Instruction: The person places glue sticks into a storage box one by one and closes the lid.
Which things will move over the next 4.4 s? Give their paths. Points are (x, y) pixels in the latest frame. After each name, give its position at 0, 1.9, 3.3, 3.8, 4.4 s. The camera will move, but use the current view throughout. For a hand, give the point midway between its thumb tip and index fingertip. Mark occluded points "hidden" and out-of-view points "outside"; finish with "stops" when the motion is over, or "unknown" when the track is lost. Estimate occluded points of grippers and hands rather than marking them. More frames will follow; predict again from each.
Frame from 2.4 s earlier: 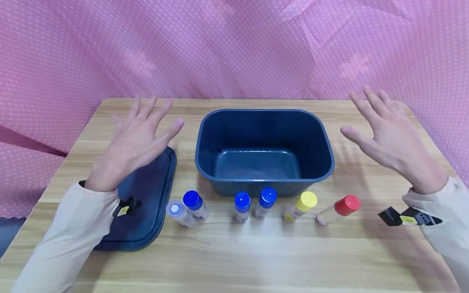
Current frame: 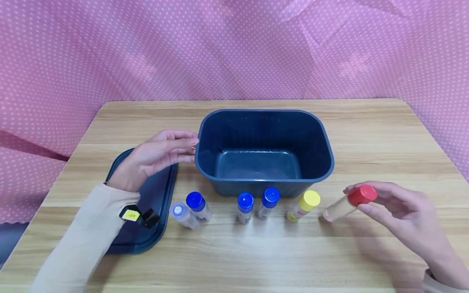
red-capped glue stick: (350, 203) hidden (335, 129) (322, 132) (311, 138)

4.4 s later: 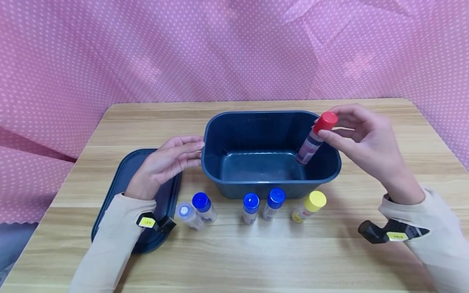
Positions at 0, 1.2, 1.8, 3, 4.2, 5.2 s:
red-capped glue stick: (317, 138) (298, 141) (295, 143) (298, 139) stops
right hand: (320, 126) (299, 133) (292, 136) (349, 162) (304, 205) (309, 200)

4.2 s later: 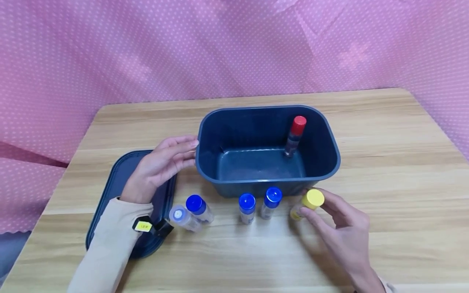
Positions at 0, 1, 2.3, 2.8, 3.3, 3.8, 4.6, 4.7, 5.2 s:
yellow-capped glue stick: (306, 204) (307, 205) (322, 183) (326, 178) (327, 175) (331, 164) (342, 155) (344, 155) (346, 146)
right hand: (302, 203) (306, 197) (321, 178) (326, 172) (328, 168) (333, 156) (350, 142) (353, 142) (358, 136)

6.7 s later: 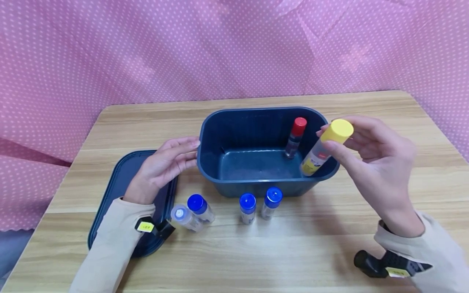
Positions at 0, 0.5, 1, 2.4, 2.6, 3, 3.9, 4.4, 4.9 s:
yellow-capped glue stick: (325, 148) (318, 151) (313, 153) (300, 161) (300, 161) (302, 160) (307, 160) stops
right hand: (327, 133) (317, 136) (311, 139) (295, 156) (295, 156) (298, 152) (316, 165) (281, 201) (272, 203)

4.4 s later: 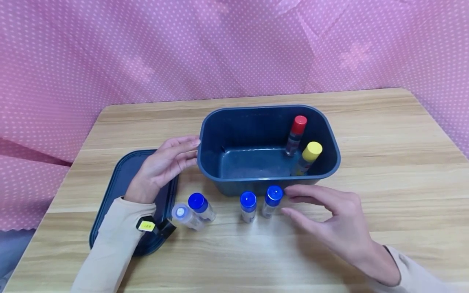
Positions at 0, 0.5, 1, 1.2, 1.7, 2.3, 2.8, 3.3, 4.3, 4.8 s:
blue-capped glue stick: (271, 201) (271, 202) (272, 202) (272, 202) (275, 203) (275, 206) (279, 205) (284, 202) (301, 170) (311, 152)
right hand: (282, 200) (272, 203) (268, 203) (269, 203) (271, 203) (271, 205) (276, 202) (280, 199) (300, 167) (312, 149)

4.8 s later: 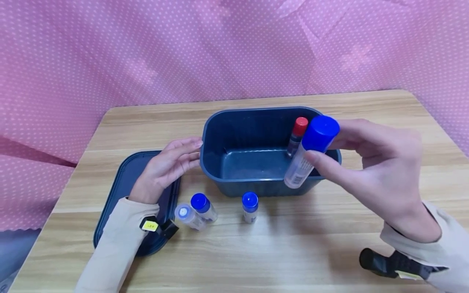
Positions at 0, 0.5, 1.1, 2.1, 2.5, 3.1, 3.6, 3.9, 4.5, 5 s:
blue-capped glue stick: (311, 152) (305, 142) (299, 135) (287, 136) (282, 138) (277, 143) (274, 148) stops
right hand: (312, 149) (303, 135) (296, 128) (286, 129) (279, 131) (274, 136) (273, 140) (272, 142) (270, 144) (272, 138)

